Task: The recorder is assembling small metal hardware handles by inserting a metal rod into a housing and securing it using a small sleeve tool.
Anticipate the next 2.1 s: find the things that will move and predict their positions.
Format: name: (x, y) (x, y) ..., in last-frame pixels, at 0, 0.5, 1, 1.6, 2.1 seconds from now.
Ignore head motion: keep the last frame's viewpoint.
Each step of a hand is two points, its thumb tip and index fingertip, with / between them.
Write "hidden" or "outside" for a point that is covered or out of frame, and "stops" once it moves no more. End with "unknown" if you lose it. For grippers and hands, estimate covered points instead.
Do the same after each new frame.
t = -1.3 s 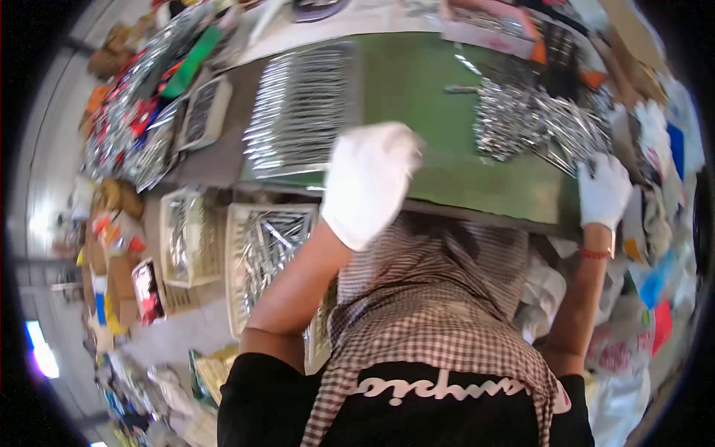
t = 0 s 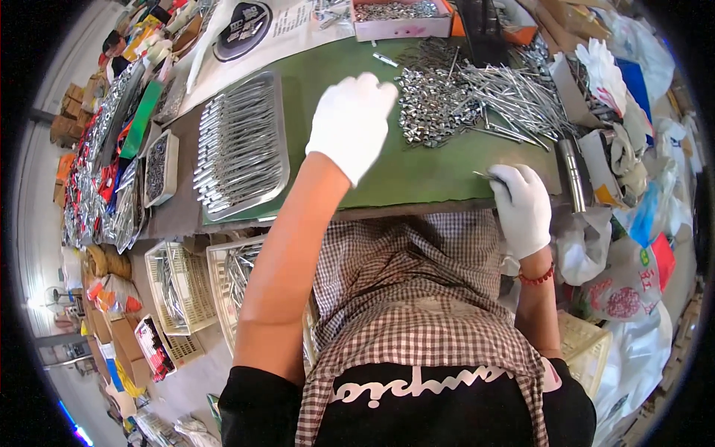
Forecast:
thin metal rod: (483, 175) (456, 181) (458, 181) (463, 179) hidden
left hand: (378, 114)/(386, 99) (424, 188)/(426, 179) (428, 190)/(429, 182) (434, 191)/(433, 182) (434, 194)/(429, 184)
right hand: (496, 181)/(492, 169) (475, 183)/(471, 180) (471, 167)/(469, 161) (473, 164)/(468, 160) (452, 188)/(451, 182)

